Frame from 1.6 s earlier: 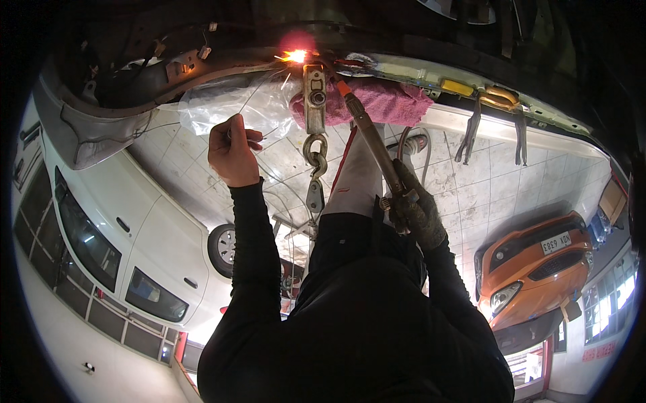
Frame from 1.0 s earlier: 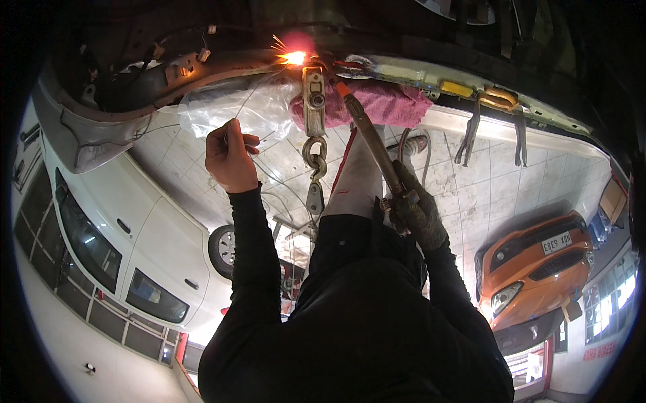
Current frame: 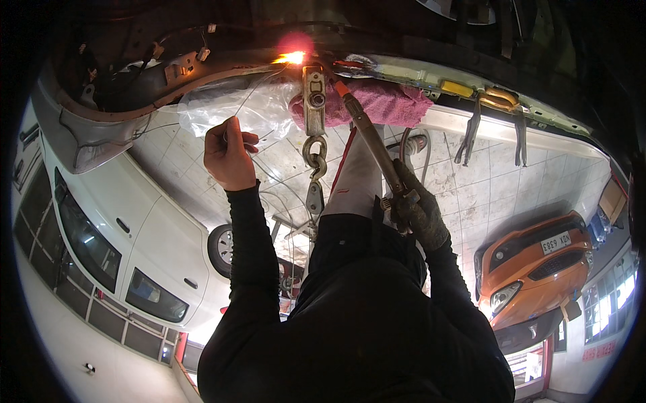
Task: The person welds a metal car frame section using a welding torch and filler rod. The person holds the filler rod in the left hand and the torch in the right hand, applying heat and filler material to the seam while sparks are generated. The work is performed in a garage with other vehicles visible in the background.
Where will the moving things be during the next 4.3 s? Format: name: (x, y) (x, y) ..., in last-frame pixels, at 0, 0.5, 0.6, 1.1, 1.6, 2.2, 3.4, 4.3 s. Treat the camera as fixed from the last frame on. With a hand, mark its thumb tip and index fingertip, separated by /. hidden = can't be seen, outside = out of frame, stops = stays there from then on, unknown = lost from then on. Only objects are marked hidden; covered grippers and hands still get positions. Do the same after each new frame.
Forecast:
thin metal filler rod: (245, 100) (247, 99) (247, 99) (246, 99) (247, 98) (229, 81) (236, 80) (236, 80)
right hand: (403, 199)/(399, 164) (405, 197)/(398, 163) (407, 196)/(398, 164) (406, 196)/(399, 164) (401, 197)/(399, 163) (410, 189)/(403, 163) (417, 199)/(406, 166) (399, 203)/(402, 166)

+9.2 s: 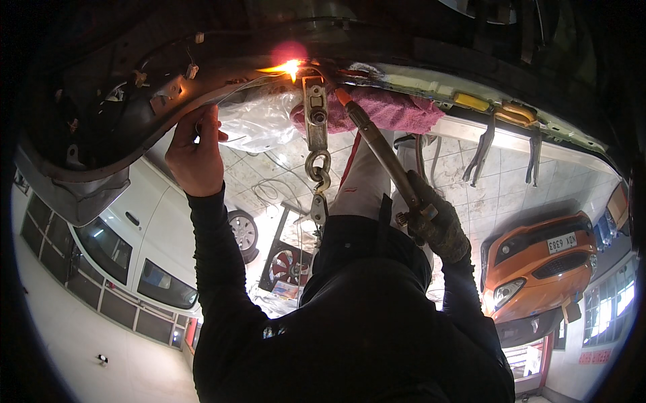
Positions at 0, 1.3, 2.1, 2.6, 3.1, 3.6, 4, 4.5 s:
gas welding torch: (382, 148) (381, 150) (381, 148) (383, 147) (382, 148) (381, 149) (381, 149) (463, 151)
thin metal filler rod: (231, 93) (227, 96) (232, 96) (233, 95) (233, 94) (232, 94) (226, 98) (270, 151)
left hand: (213, 111)/(213, 107) (212, 110)/(212, 108) (215, 112)/(214, 109) (216, 111)/(214, 108) (217, 110)/(215, 108) (214, 111)/(213, 108) (205, 123)/(206, 121) (268, 202)/(269, 176)
right hand: (404, 220)/(410, 178) (422, 212)/(413, 175) (407, 217)/(411, 177) (409, 218)/(412, 177) (408, 219)/(412, 177) (409, 219)/(411, 178) (408, 219)/(413, 177) (455, 238)/(465, 201)

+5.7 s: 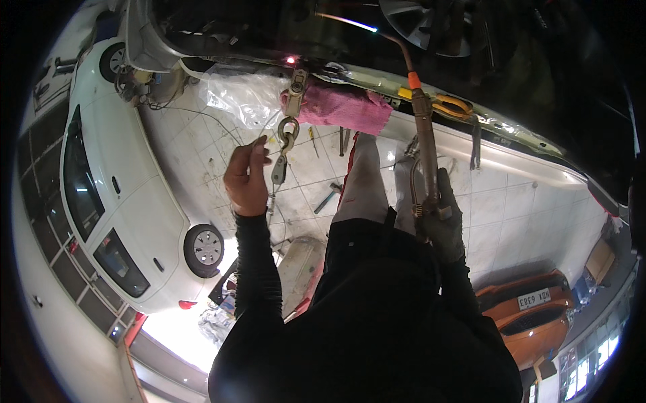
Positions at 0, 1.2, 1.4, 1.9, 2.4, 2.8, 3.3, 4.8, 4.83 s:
gas welding torch: (426, 139) (358, 148) (353, 143) (348, 138) (349, 139) (353, 146) (363, 156) (341, 144) (341, 145)
thin metal filler rod: (265, 125) (262, 128) (263, 129) (263, 98) (271, 97) (253, 94) (248, 100) (270, 76) (270, 77)
left hand: (260, 149)/(263, 138) (248, 140)/(243, 125) (247, 144)/(244, 130) (248, 116)/(250, 111) (256, 112)/(259, 108) (239, 106)/(240, 104) (234, 109)/(236, 106) (256, 74)/(259, 77) (256, 74)/(259, 77)
right hand: (424, 211)/(440, 171) (365, 187)/(370, 171) (359, 181)/(366, 164) (358, 175)/(363, 162) (360, 177)/(365, 163) (360, 184)/(367, 167) (358, 200)/(372, 177) (336, 191)/(352, 168) (336, 192)/(352, 168)

